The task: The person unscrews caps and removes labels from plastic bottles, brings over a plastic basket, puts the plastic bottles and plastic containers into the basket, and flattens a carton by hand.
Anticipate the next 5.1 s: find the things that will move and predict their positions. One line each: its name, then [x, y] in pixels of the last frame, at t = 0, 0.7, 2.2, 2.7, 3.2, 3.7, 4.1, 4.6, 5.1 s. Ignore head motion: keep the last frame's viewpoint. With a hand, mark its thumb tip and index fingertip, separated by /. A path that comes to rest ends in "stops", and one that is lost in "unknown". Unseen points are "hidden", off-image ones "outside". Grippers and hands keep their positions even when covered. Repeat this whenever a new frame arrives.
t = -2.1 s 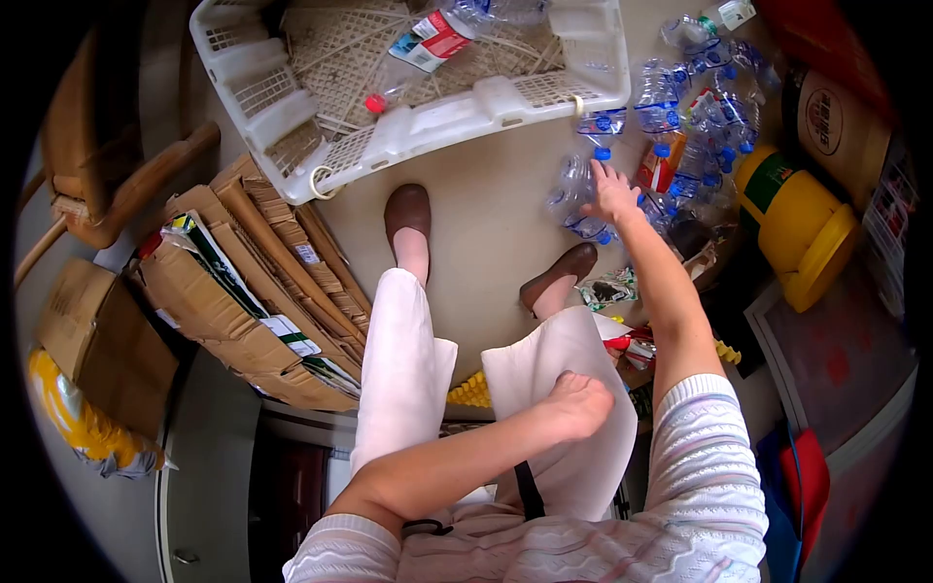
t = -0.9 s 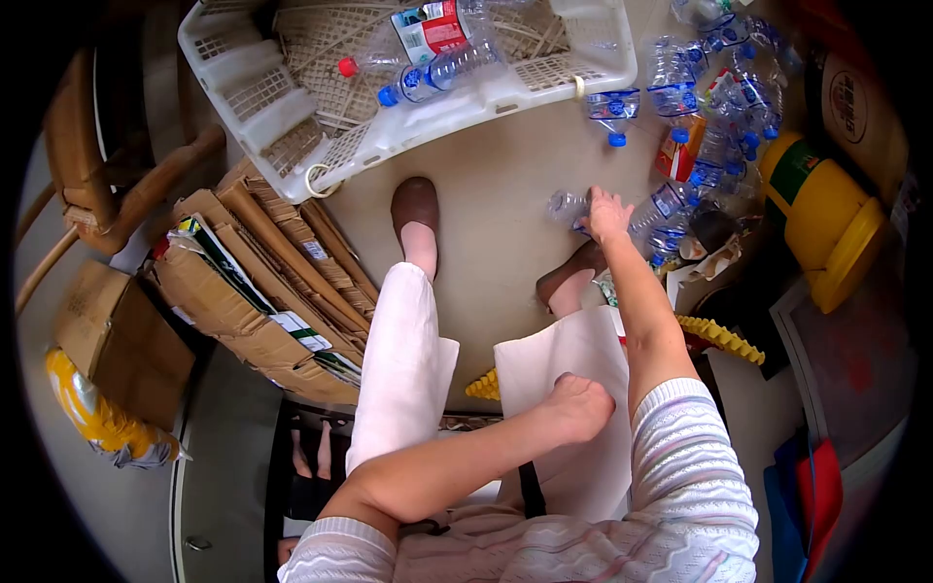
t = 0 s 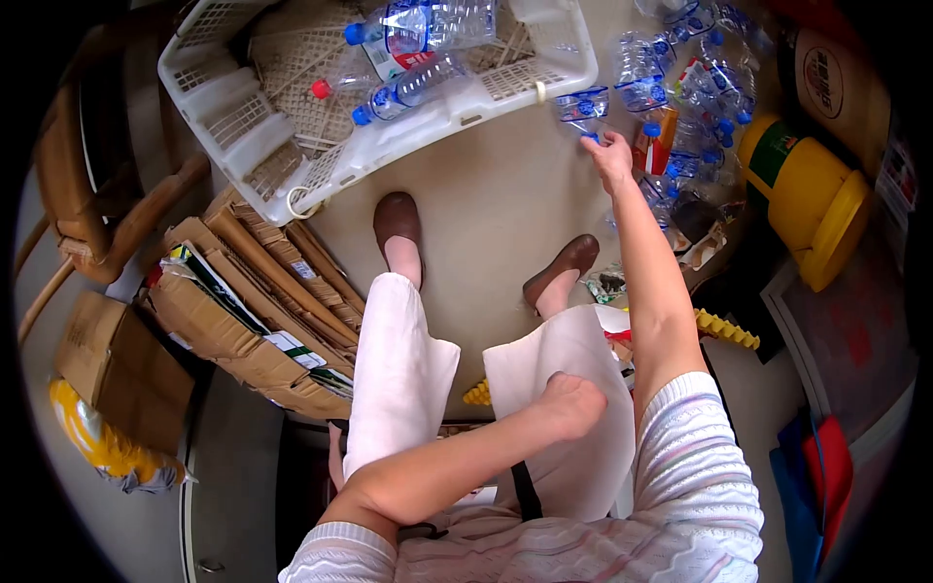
bottle with orange and red label: [656, 141] [656, 141] [641, 133] [562, 173] stops
clear bottle with blue cap and label: [426, 26] [408, 16] stops
clear bottle with blue cap and label: [583, 108] [561, 84] outside outside outside outside outside hidden hidden
left hand: [579, 412]/[580, 414] [591, 408]/[592, 407] [579, 396]/[581, 394] [580, 399]/[583, 397] [586, 383]/[580, 374] [514, 365]/[512, 352] [398, 501]/[397, 462] [408, 507]/[410, 467] [473, 487]/[466, 447]
right hand: [586, 138]/[604, 133] [567, 186]/[567, 157] [622, 136]/[653, 141] [561, 205]/[584, 168] [606, 411]/[611, 389] [586, 440]/[586, 432] [549, 502]/[556, 480] [573, 549]/[575, 529] [666, 505]/[668, 481]

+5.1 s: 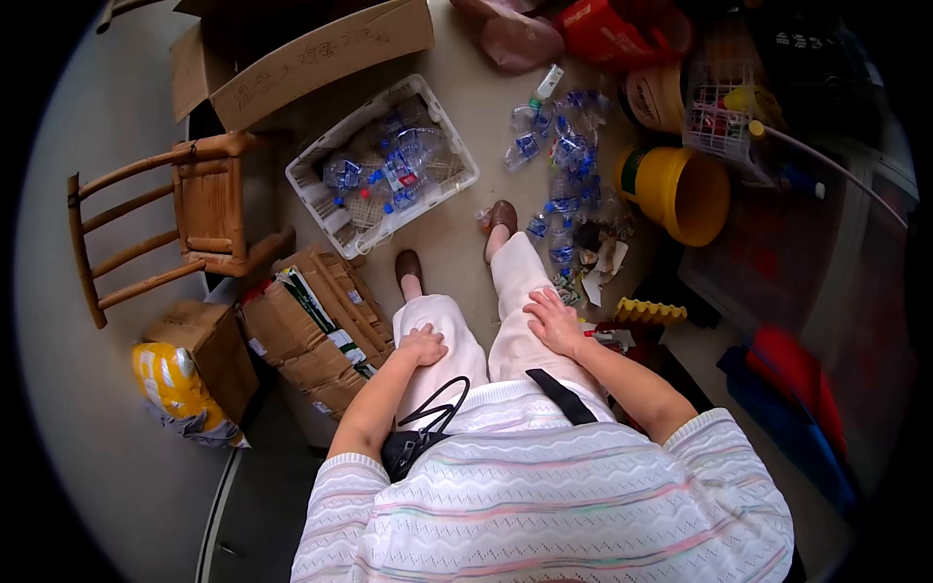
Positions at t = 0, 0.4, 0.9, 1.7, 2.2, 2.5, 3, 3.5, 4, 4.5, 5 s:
left hand: [445, 350]/[443, 339] [476, 324]/[466, 305] [441, 321]/[441, 298] [460, 297]/[458, 275] [436, 318]/[439, 296] [436, 326]/[439, 305] [467, 323]/[462, 302] [444, 306]/[444, 287] [490, 286]/[486, 272] [530, 285]/[531, 274] [531, 288]/[534, 277]
right hand: [531, 325]/[526, 311] [543, 311]/[538, 301] [525, 317]/[522, 303] [529, 291]/[524, 280] [500, 332]/[499, 319] [513, 341]/[513, 327] [546, 333]/[543, 323] [535, 344]/[535, 333] [551, 336]/[554, 326] [574, 267]/[577, 266] [529, 221]/[545, 212]

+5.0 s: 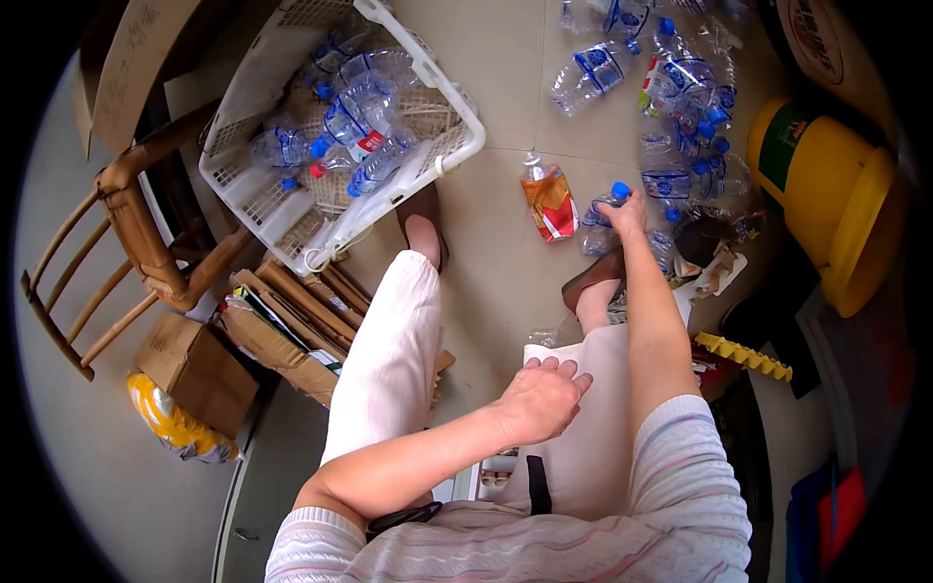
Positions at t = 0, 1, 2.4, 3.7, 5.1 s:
bottle with orange and red label: [548, 200] [537, 172] [271, 121] stops
clear bottle with blue cap and label: [604, 222] [524, 224] [309, 103] stops
clear bottle with blue cap and label: [678, 181] [678, 181] [678, 181] [678, 181] [522, 121]
left hand: [569, 410]/[581, 380] [556, 423]/[570, 400] [562, 420]/[582, 392] [557, 415]/[578, 385] [580, 415]/[594, 387]
right hand: [600, 205]/[630, 188] [528, 192]/[558, 168] [626, 53]/[622, 21] [582, 16]/[592, 3] [655, 124]/[668, 115]

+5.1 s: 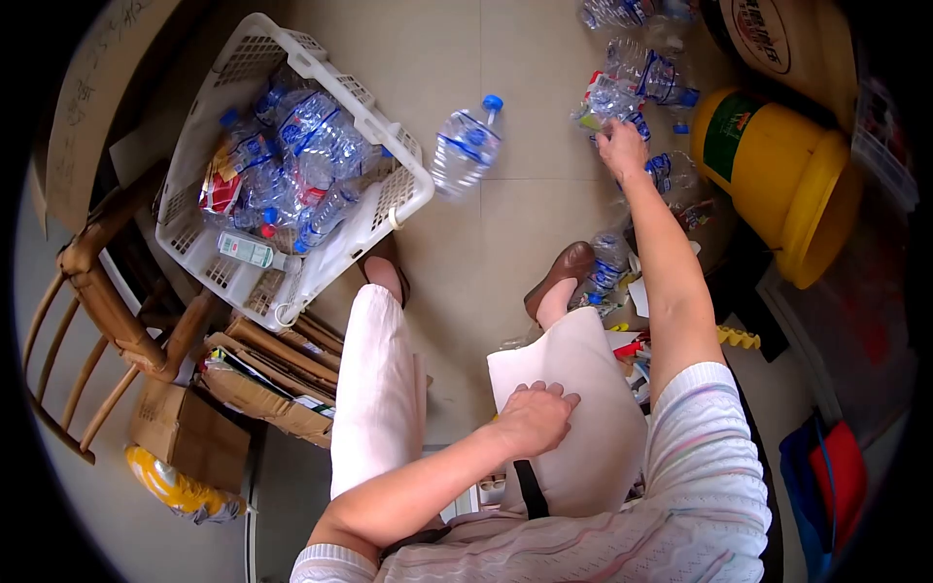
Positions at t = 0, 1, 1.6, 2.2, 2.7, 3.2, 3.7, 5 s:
clear bottle with blue cap and label: [465, 150] hidden [489, 167] [304, 121] stops
pair of clear bottles with blue caps: [615, 109] [381, 200] [301, 212] [301, 212] [301, 212] [301, 212] [301, 212] hidden
small clear bottle with blue label: [606, 265] [606, 265] [606, 265] [606, 265] [603, 270] [661, 173] [607, 151] [270, 227]
clear bottle with blue cap and label: [668, 172] [668, 172] [668, 172] [668, 172] [668, 172] [668, 181] [629, 155] [234, 149]
left hand: [562, 429]/[570, 400] [561, 439]/[571, 411] [549, 441]/[558, 415] [560, 437]/[570, 409] [549, 439]/[559, 412] [560, 426]/[567, 398] [564, 419]/[572, 391] [563, 430]/[571, 402]
right hand: [598, 138]/[610, 125] [362, 200]/[367, 187] [494, 178]/[503, 162] [553, 142]/[550, 141] [598, 258]/[615, 246] [685, 183]/[681, 183] [632, 158]/[635, 161] [642, 249]/[643, 251]

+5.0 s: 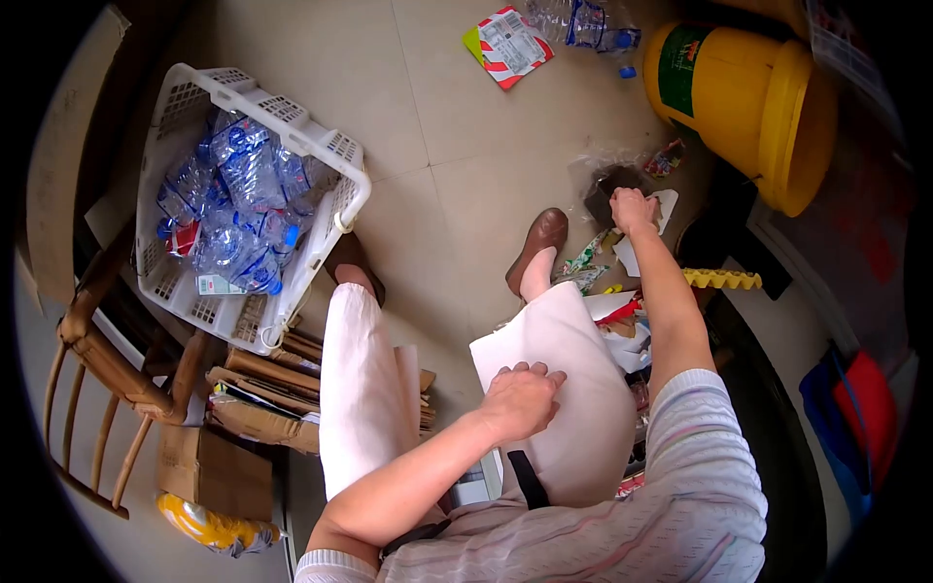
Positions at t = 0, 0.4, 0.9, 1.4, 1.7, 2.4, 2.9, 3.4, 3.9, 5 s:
gray plastic container: [615, 197] [578, 203] [477, 185] [528, 153] [533, 157] [171, 277] [296, 200] [300, 210] stops
strip of brown packing tape: hidden [611, 237] [525, 252] [469, 225] [431, 143] stops
left hand: [551, 408]/[557, 377] [559, 409]/[570, 376] [460, 314]/[425, 270] [516, 373]/[518, 341] [513, 367]/[509, 321] [504, 378]/[508, 351] [473, 390]/[472, 348] [471, 399]/[478, 374] [452, 321]/[457, 318] [578, 17]/[583, 4]
right hand: [613, 204]/[615, 205] [623, 185]/[617, 194] [526, 165]/[510, 164] [584, 170]/[559, 162] [576, 170]/[554, 157] [177, 265]/[179, 254] [317, 237]/[323, 231] [296, 208]/[311, 192] [427, 225]/[431, 225] [506, 250]/[473, 261]

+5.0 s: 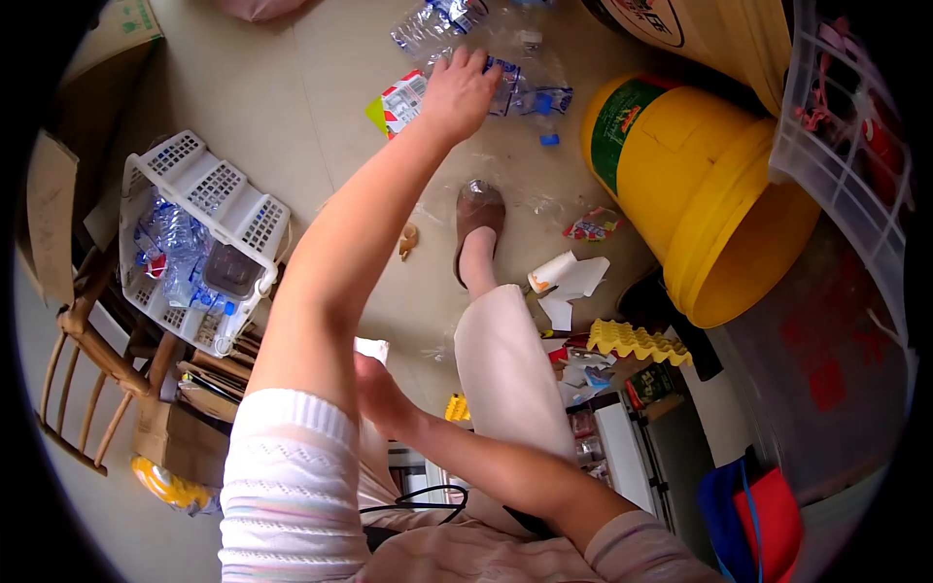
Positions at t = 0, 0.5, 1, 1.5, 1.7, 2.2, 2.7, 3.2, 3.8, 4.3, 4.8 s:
gray plastic container: [230, 270] [230, 270] [230, 270] [230, 270] [230, 270] [227, 264] [307, 322] [348, 296] [336, 325] [340, 322] [348, 334]
pair of crumpled bottles with blue caps: [466, 44] [493, 19] [451, 33] [139, 319] [167, 324] [171, 308] stops
left hand: [476, 88]/[487, 69] [472, 45]/[459, 29] [459, 76]/[432, 58] [164, 327]/[152, 342] [187, 328]/[172, 337] [201, 275]/[199, 269] [265, 337]/[272, 303] [305, 284]/[307, 273] [314, 282]/[325, 282] [319, 276]/[330, 278] [324, 279]/[335, 281]

